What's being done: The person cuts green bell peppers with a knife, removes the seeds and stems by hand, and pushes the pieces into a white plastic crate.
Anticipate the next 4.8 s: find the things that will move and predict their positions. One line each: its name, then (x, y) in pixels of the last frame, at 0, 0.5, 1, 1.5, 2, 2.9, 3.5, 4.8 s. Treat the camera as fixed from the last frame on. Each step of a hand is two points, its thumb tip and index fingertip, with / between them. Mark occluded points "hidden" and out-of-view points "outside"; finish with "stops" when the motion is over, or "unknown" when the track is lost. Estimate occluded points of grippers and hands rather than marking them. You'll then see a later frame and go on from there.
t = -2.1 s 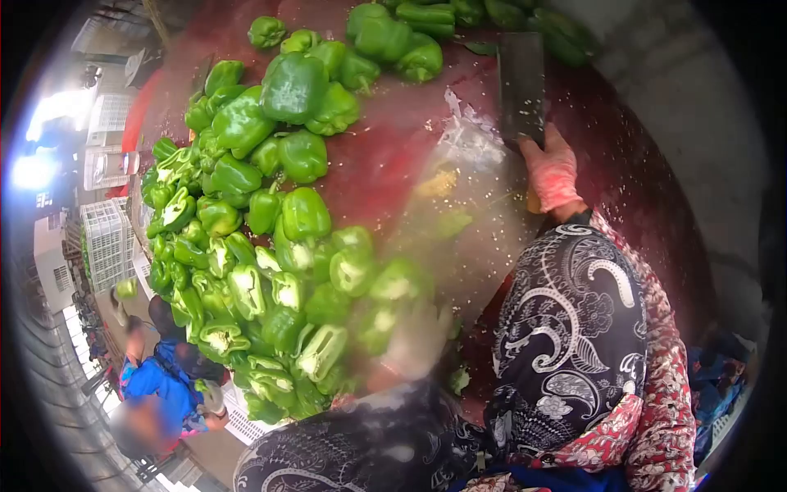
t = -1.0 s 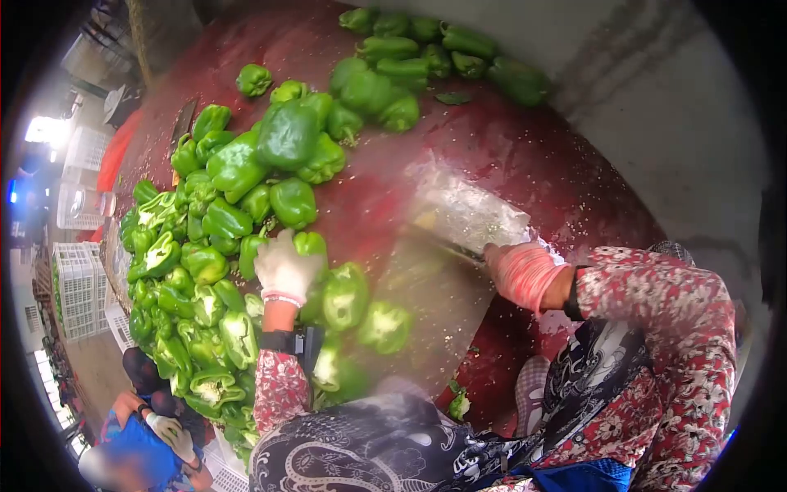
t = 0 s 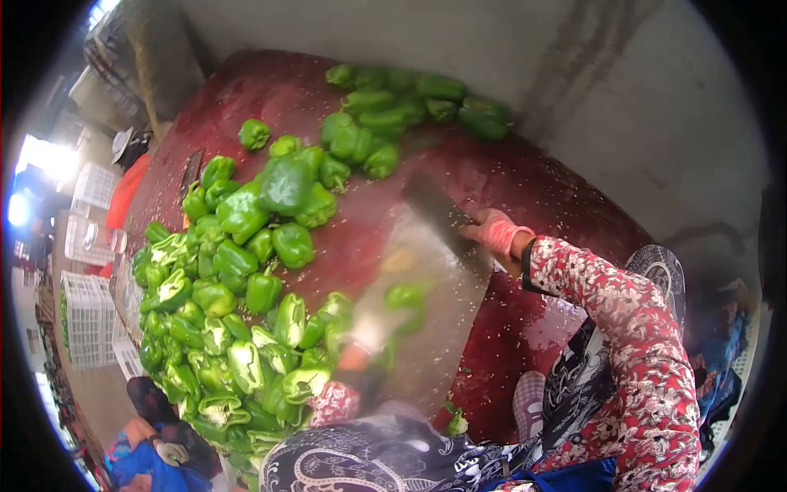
cleaver with wooden handle: (445, 218) (375, 194) (395, 228) (372, 276) (357, 291) (345, 282) (372, 242) (245, 343)
light green bell pepper: (405, 299) (369, 298) (373, 267) (375, 259) (320, 293) hidden hidden hidden
yellowish green bell pepper: (214, 298) (214, 298) (214, 298) (214, 298) (214, 298) (213, 297) (363, 285) (214, 358)
left hand: (412, 310)/(396, 283) (380, 305)/(358, 284) (355, 265)/(342, 258) (356, 276)/(341, 267) (336, 299)/(289, 292) (223, 308)/(208, 295) (367, 301)/(347, 290) (210, 374)/(195, 365)
right hand: (460, 243)/(461, 226) (415, 216)/(418, 207) (427, 264)/(427, 255) (399, 294)/(397, 287) (380, 323)/(379, 308) (374, 307)/(378, 293) (404, 282)/(416, 279) (281, 365)/(280, 351)

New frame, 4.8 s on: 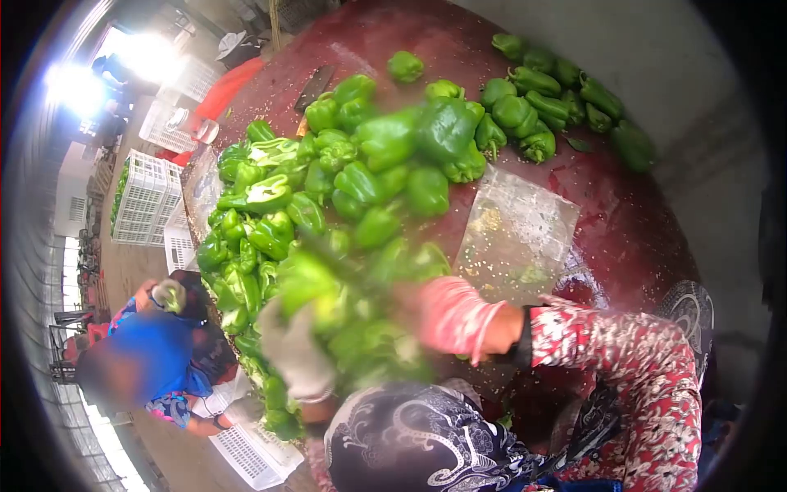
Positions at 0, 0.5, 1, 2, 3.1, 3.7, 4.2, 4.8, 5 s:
cleaver with wooden handle: (363, 280) (471, 229) (483, 247) (533, 224) (505, 242) (507, 265) (535, 242) (354, 277) (424, 237)
small green bell pepper: hidden hidden (268, 233) (485, 244) (489, 252) (495, 273) (500, 258) (226, 258) hidden
left hand: (309, 303)/(289, 287) (297, 220)/(268, 221) (290, 241)/(271, 229) (493, 267)/(468, 217) (508, 276)/(472, 230) (515, 285)/(469, 242) (512, 282)/(481, 232) (239, 270)/(205, 273) (271, 254)/(261, 246)
right hand: (400, 316)/(399, 299) (502, 265)/(508, 260) (518, 281)/(520, 273) (555, 269)/(556, 260) (541, 291)/(538, 277) (528, 297)/(527, 289) (555, 274)/(563, 268) (380, 306)/(372, 288) (455, 273)/(461, 265)

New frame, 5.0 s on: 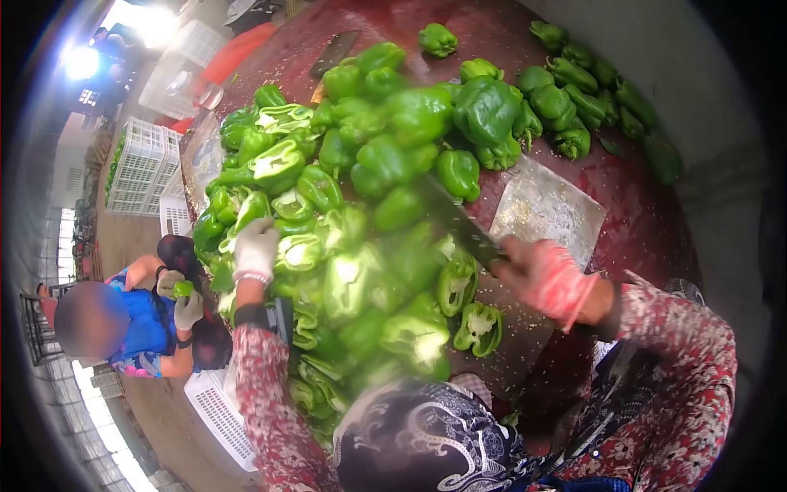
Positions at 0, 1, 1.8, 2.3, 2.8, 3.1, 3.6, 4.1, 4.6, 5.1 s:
cleaver with wooden handle: (465, 228) (523, 246) (563, 188) (583, 209) (486, 235) (547, 208) (589, 209) (590, 197) (629, 214) (550, 232)
green bell pepper: (400, 207) (417, 203) (517, 229) (521, 227) (316, 234) hidden hidden hidden hidden hidden
green bell pepper: (384, 164) (384, 164) (384, 164) (384, 164) (384, 164) (382, 161) (530, 222) (550, 242) (570, 252) (550, 260)
left hand: (278, 231)/(266, 221) (433, 221)/(403, 189) (513, 233)/(498, 223) (522, 244)/(494, 216) (286, 257)/(254, 241) (381, 185)/(356, 160) (526, 239)/(510, 189) (531, 262)/(522, 238) (555, 274)/(555, 236) (555, 284)/(542, 242)
right hand: (496, 270)/(501, 261) (554, 290)/(557, 281) (582, 264)/(578, 260) (590, 263)/(595, 252) (520, 287)/(520, 269) (564, 262)/(565, 251) (592, 264)/(597, 245) (600, 256)/(608, 253) (617, 253)/(618, 254) (559, 301)/(559, 293)

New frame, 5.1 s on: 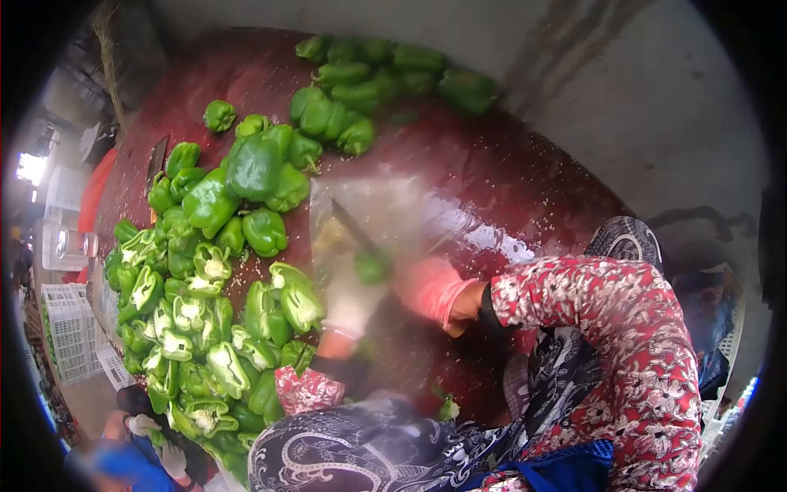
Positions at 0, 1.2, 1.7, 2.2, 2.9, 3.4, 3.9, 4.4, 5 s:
cleaver with wooden handle: (365, 237) (320, 260) (354, 244) (262, 284) (339, 159) (355, 187) (356, 251) (376, 213) (357, 240)
green bell pepper: (373, 264) (333, 254) (328, 252) hidden hidden hidden hidden hidden hidden
large dark green bell pepper: (255, 167) (255, 167) (255, 167) (255, 167) (255, 167) (336, 236) (337, 239) (336, 238) (345, 270)
large long green bell pepper: (210, 200) (210, 200) (210, 200) (210, 200) (239, 239) (223, 222) stops
left hand: (390, 284)/(360, 251) (317, 276)/(303, 263) (348, 272)/(311, 248) (141, 357)/(119, 366) (243, 247)/(214, 238) (330, 249)/(302, 248) (332, 252)/(295, 248) (340, 251)/(286, 236) (341, 285)/(326, 253)
right hand: (410, 295)/(409, 286) (358, 282)/(360, 272) (381, 271)/(388, 257) (288, 292)/(275, 283) (375, 219)/(371, 205) (405, 236)/(406, 227) (414, 302)/(410, 295) (406, 253)/(409, 238) (370, 263)/(387, 238)

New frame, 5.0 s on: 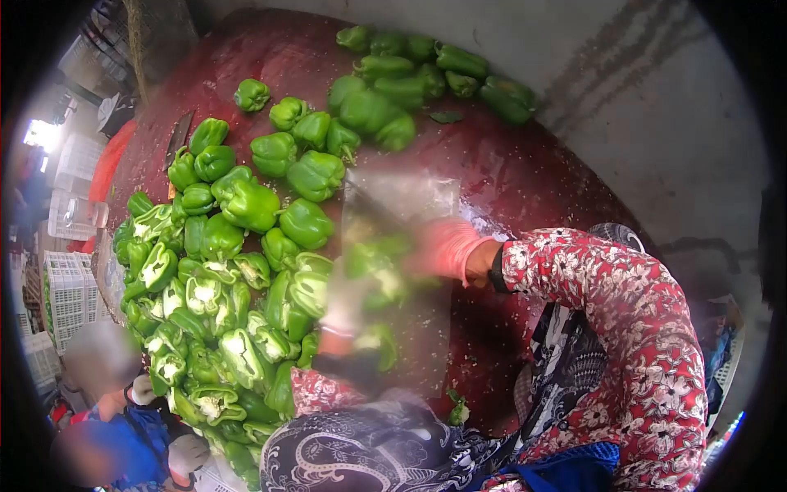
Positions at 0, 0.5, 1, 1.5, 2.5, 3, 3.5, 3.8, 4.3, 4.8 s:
cleaver with wooden handle: (393, 236) (352, 214) (354, 203) (367, 214) (404, 233) (367, 237) (403, 243) (288, 302) (369, 242) (411, 240)
large dark green bell pepper: (375, 264) (316, 295) (138, 398) hidden hidden hidden hidden hidden hidden hidden
green bell pepper: (195, 236) (195, 236) (195, 236) (196, 228) (379, 254) (373, 244) (373, 255) (189, 320) hidden hidden
green bell pepper: (223, 236) (223, 236) (223, 236) (223, 236) (223, 236) (223, 236) (223, 236) (223, 236) (234, 241) (379, 253)
left hand: (374, 279)/(358, 246) (285, 322)/(295, 290) (129, 399)/(129, 381) (192, 231)/(177, 229) (381, 252)/(355, 242) (375, 253)/(353, 242) (378, 265)/(356, 249) (218, 326)/(170, 313) (241, 236)/(222, 240) (367, 247)/(353, 249)
right hand: (406, 260)/(422, 237) (361, 281)/(368, 258) (378, 251)/(378, 234) (403, 260)/(406, 252) (439, 279)/(447, 269) (403, 299)/(393, 289) (423, 286)/(426, 271) (353, 334)/(341, 324) (410, 281)/(417, 277) (445, 294)/(446, 276)

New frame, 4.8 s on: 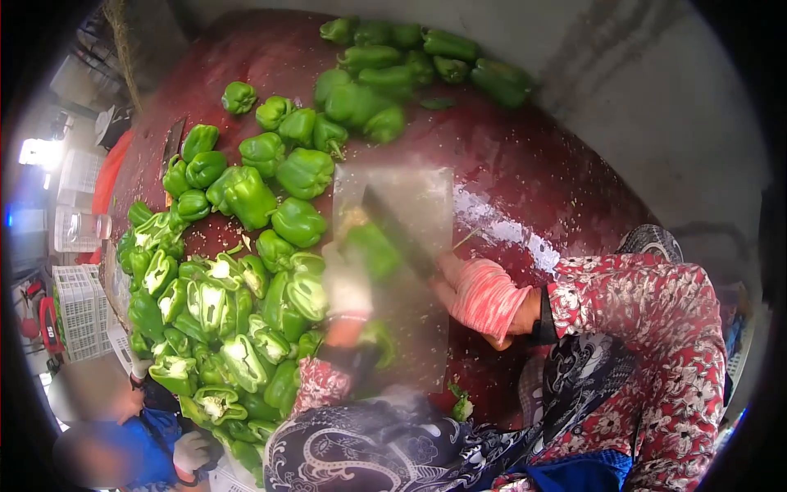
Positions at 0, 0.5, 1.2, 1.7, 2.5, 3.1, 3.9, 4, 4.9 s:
cleaver with wooden handle: (400, 236) (382, 239) (385, 250) (308, 229) (233, 228) (301, 216) (282, 206) (293, 215) (166, 185)
large long green bell pepper: (250, 197) (250, 197) (250, 197) (250, 197) (250, 197) (250, 197) (250, 197) (250, 197) (229, 219)
green bell pepper: (371, 250) (379, 254) (356, 267) hidden hidden hidden hidden hidden hidden
small green bell pepper: (275, 250) (275, 250) (275, 250) (275, 250) (249, 258) (259, 254) hidden hidden hidden
round green bell pepper: (298, 221) (298, 221) (298, 221) (298, 221) (298, 221) (298, 221) (281, 235) (281, 237) hidden
left hand: (358, 244)/(345, 247) (369, 247)/(353, 234) (347, 276)/(327, 266) (254, 263)/(235, 240) (253, 270)/(244, 258) (243, 274)/(249, 272) (290, 252)/(277, 236) (265, 244)/(241, 230) (237, 239)/(212, 228)
right hand: (437, 293)/(439, 273) (427, 304)/(421, 281) (404, 300)/(405, 288) (365, 297)/(361, 284) (282, 277)/(274, 260) (339, 251)/(343, 239) (339, 262)/(332, 247) (341, 250)/(334, 237) (237, 223)/(232, 200)

